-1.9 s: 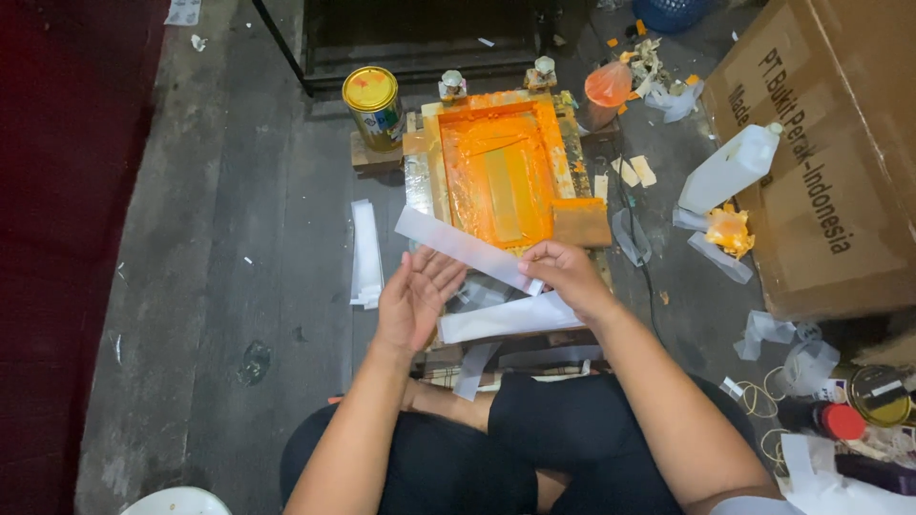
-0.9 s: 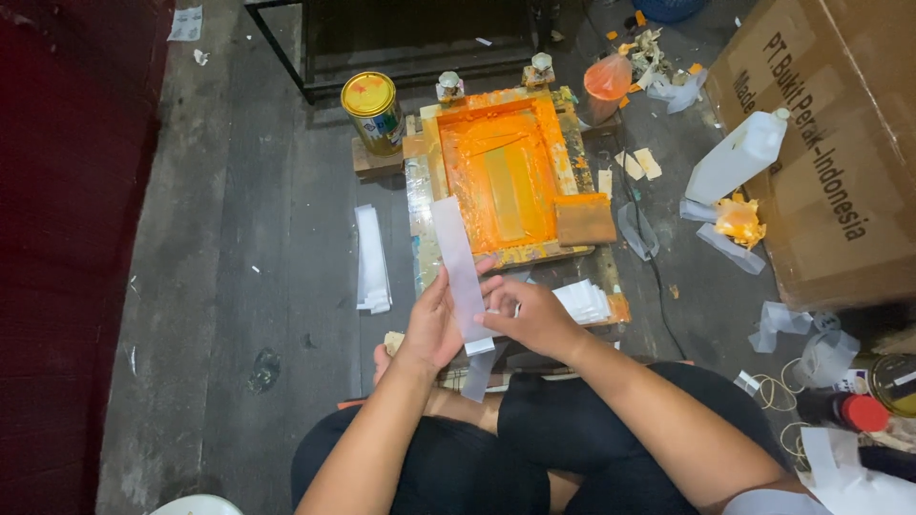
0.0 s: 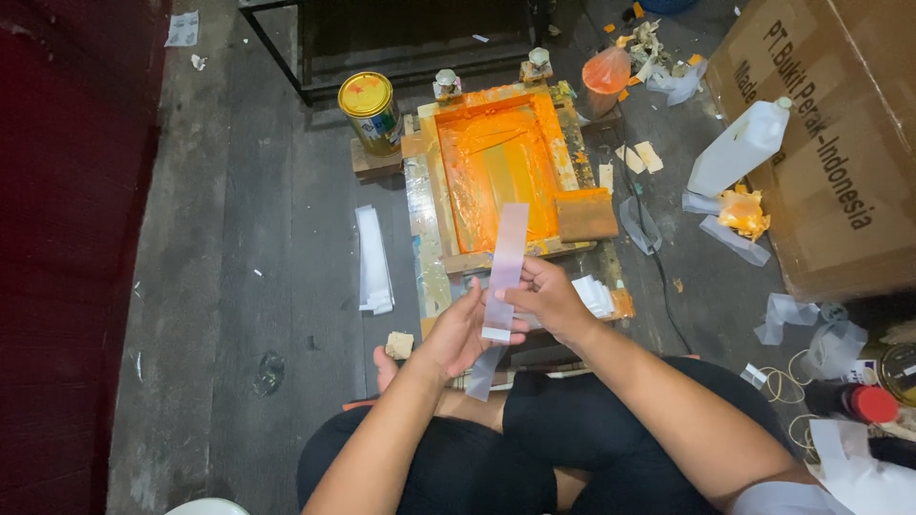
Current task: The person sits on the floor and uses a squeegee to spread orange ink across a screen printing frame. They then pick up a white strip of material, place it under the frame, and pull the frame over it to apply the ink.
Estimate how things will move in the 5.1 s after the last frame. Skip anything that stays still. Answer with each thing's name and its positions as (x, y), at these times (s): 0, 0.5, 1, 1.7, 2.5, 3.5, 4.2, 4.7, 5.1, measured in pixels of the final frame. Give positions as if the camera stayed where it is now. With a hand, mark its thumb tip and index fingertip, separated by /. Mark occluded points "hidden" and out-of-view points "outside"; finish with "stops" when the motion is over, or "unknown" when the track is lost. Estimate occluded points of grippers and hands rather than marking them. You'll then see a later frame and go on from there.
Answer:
translucent white strip: (505, 272) (513, 265) (523, 265) (527, 272) (536, 272) (535, 280) (531, 280) (537, 278) (539, 275)
left hand: (475, 275)/(520, 289) (487, 276)/(513, 305) (492, 281)/(511, 309) (498, 288)/(510, 311) (508, 305)/(524, 312) (514, 321)/(528, 305) (510, 327)/(526, 303) stops
right hand: (498, 294)/(494, 272) (502, 284)/(497, 277) (514, 264)/(510, 254) (549, 235)/(549, 224) (572, 218)/(563, 217) (553, 231)/(535, 225) (531, 245)/(518, 246) (569, 214)/(544, 216) (576, 210)/(552, 209)

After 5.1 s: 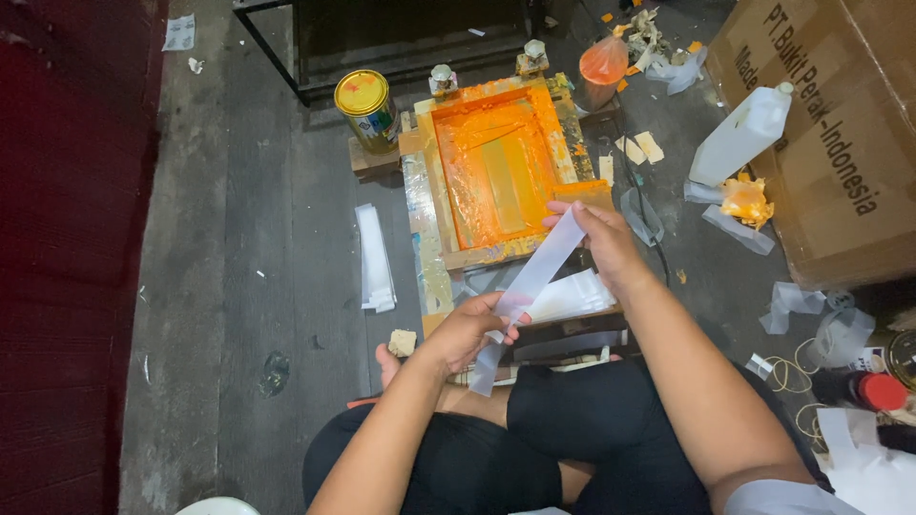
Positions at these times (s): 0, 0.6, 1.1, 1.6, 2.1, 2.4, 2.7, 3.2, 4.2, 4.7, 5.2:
translucent white strip: (540, 269) (500, 284) (493, 280) (477, 265) (493, 226) (499, 212) (507, 198) (505, 200) (506, 203) (505, 201) hidden
wooden screen printing frame with orange ink: (497, 169) (497, 169) (496, 170) (488, 120) (493, 98) (488, 91) (491, 92) (489, 97) (489, 103) (494, 120) (499, 151)
wooden squeegee: (585, 197) (578, 200) (580, 200) (592, 105) (597, 70) (594, 53) (597, 56) (593, 60) (583, 69) (583, 104) (581, 161)
left hand: (507, 322)/(527, 300) (482, 309)/(498, 297) (464, 307)/(474, 305) (465, 287)/(478, 272) (493, 257)/(499, 239) (509, 253)/(509, 237) (519, 252)/(490, 228) (534, 273)/(524, 253) (518, 266)/(515, 249) (478, 231)/(431, 190) (485, 245)/(452, 197)
right hand: (575, 202)/(551, 202) (538, 269)/(534, 211) (561, 247)/(559, 208) (556, 151)/(565, 119) (559, 133)/(560, 107) (556, 122)/(557, 94) (556, 123)/(557, 96) (557, 125)/(558, 97) (554, 136)/(564, 98) (562, 178)/(558, 121) (562, 238)/(538, 174)

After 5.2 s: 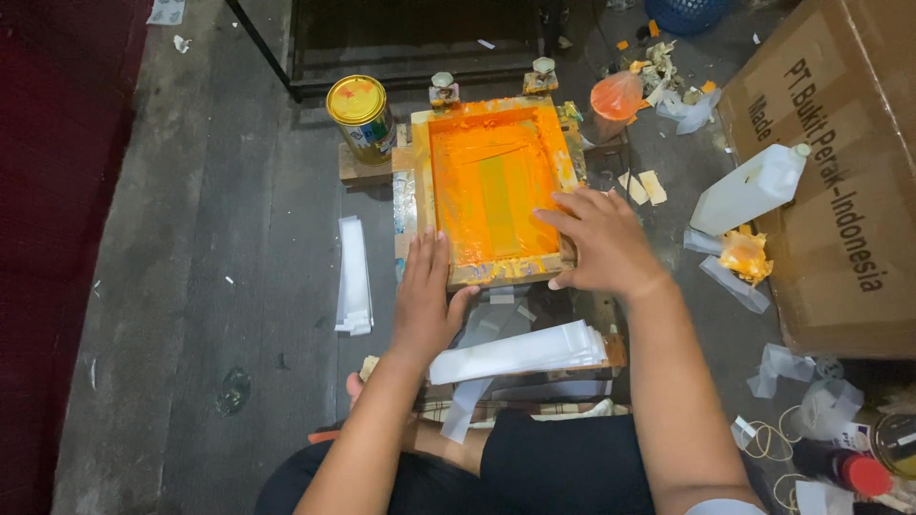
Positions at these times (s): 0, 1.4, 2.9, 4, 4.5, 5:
wooden squeegee: (587, 217) (545, 237) (508, 270) (501, 247) (496, 213) (497, 193)
left hand: (473, 289)/(443, 234) (475, 302)/(464, 256) stops
right hand: (556, 290)/(537, 217) (545, 247)/(527, 244) (493, 280)/(486, 274) (492, 262)/(482, 244) (476, 220)/(484, 219) (487, 219)/(479, 203)

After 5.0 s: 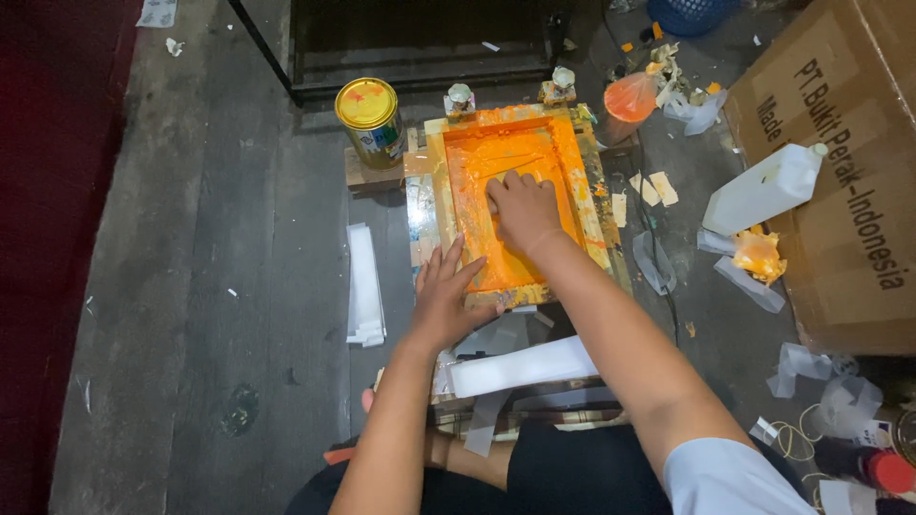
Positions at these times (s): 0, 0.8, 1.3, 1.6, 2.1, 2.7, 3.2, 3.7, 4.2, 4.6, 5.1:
wooden squeegee: (515, 197) (522, 227) (518, 199) (524, 234) (530, 270) (513, 201) (526, 276) (508, 177) (529, 279) (515, 191) (534, 276)
right hand: (506, 224)/(498, 208) (519, 243)/(506, 235) (512, 219)/(501, 193) (519, 253)/(511, 235) (512, 276)/(517, 275) (513, 220)/(497, 183) (516, 290)/(509, 279) (505, 203)/(484, 167) (508, 295)/(507, 285) (503, 211)/(490, 182) (532, 290)/(507, 265)

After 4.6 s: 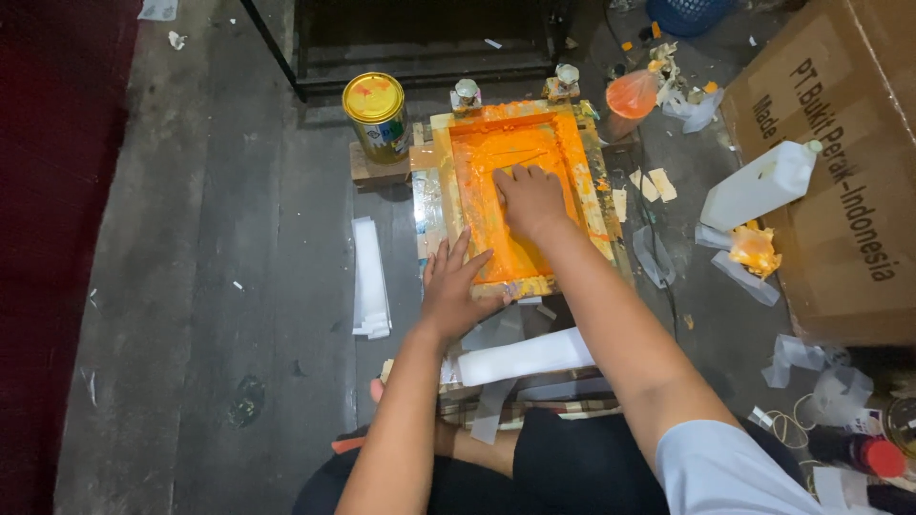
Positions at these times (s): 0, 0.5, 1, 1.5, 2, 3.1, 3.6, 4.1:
translucent white strip: hidden hidden hidden hidden hidden (537, 258) (524, 261) (536, 314)
wooden screen printing frame with orange ink: (518, 196) (518, 196) (524, 198) (528, 199) (532, 196) (539, 166) (543, 168) (545, 184)
wooden squeegee: (521, 186) (542, 268) (624, 231) (621, 252) (629, 251) (679, 219) (684, 223) (688, 232)
left hand: (508, 299)/(492, 254) (510, 298)/(494, 253) (505, 304)/(478, 247) (489, 313)/(462, 252) (493, 310)/(471, 252) (535, 311)/(539, 281) (519, 309)/(525, 300) (466, 342)/(478, 326)
right hand: (509, 205)/(496, 177) (541, 281)/(515, 256) (624, 254)/(595, 229) (606, 290)/(593, 252) (610, 287)/(607, 240) (625, 228)/(677, 201) (627, 230)/(679, 201) (627, 255)/(679, 216)

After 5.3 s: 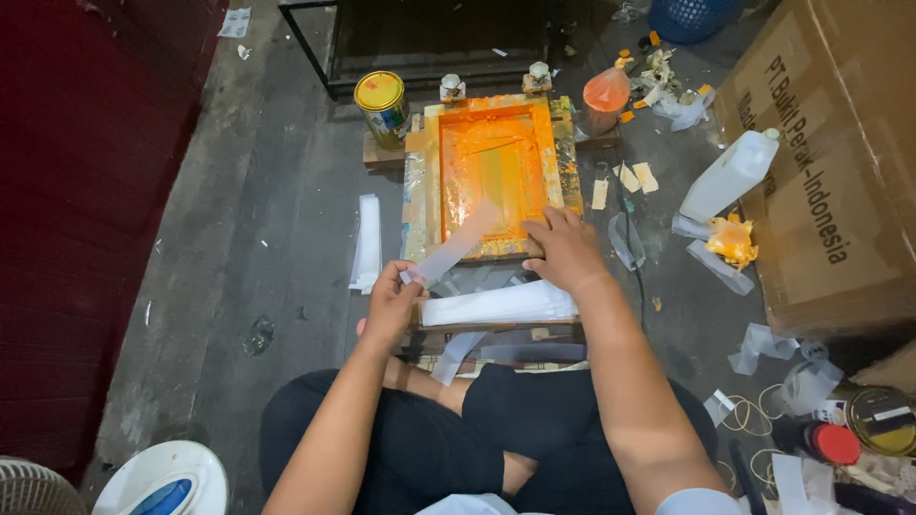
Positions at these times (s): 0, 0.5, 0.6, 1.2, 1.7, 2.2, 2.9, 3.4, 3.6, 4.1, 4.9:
translucent white strip: (452, 248) (455, 240) (466, 247) (472, 252) (472, 251) (472, 254) (475, 249) (484, 243) (485, 241) (486, 245) (493, 247)
wooden squeegee: (552, 233) (551, 193) stops
left hand: (416, 282)/(418, 273) (434, 277)/(431, 271) (443, 280)/(439, 273) (439, 279)/(438, 269) (438, 280)/(437, 269) (439, 281)/(438, 269) (428, 276)/(425, 272) (428, 282)/(433, 268) (421, 288)/(437, 259) (438, 279)/(433, 256) (442, 281)/(445, 262)
right hand: (527, 262)/(523, 229) (434, 290)/(449, 280) (434, 274)/(449, 282) (482, 244)/(484, 252) (511, 223)/(511, 229) (525, 220)/(521, 215) (537, 223)/(533, 219) (551, 221)/(548, 215) (557, 221)/(550, 216) (528, 220)/(530, 204) (517, 214)/(505, 210)

